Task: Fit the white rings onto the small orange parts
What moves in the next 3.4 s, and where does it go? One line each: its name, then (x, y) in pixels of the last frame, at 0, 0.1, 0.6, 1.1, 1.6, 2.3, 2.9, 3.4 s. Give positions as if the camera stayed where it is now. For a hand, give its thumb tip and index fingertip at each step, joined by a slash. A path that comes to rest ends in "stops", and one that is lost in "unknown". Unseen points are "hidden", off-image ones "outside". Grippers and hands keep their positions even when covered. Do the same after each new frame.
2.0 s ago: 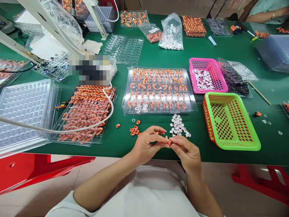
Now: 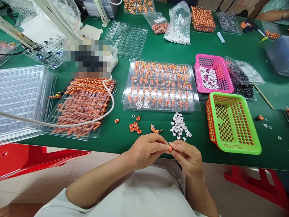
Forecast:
small orange plastic part: (170, 148) (170, 149) (169, 146) (169, 143) (169, 142) (169, 140) (170, 141) (172, 141)
left hand: (167, 150)/(172, 151) (167, 150)/(171, 151) (163, 146)/(172, 148) (161, 146)/(172, 145) (162, 144)/(173, 144) (170, 143)/(172, 142) (173, 140)/(170, 139) (173, 145)/(168, 141)
right hand: (172, 152)/(171, 146) (172, 152)/(170, 146) (170, 150)/(168, 145) (168, 148)/(168, 144) (169, 146)/(168, 143) (172, 145)/(168, 139) (174, 146)/(168, 139) (174, 144)/(173, 140)

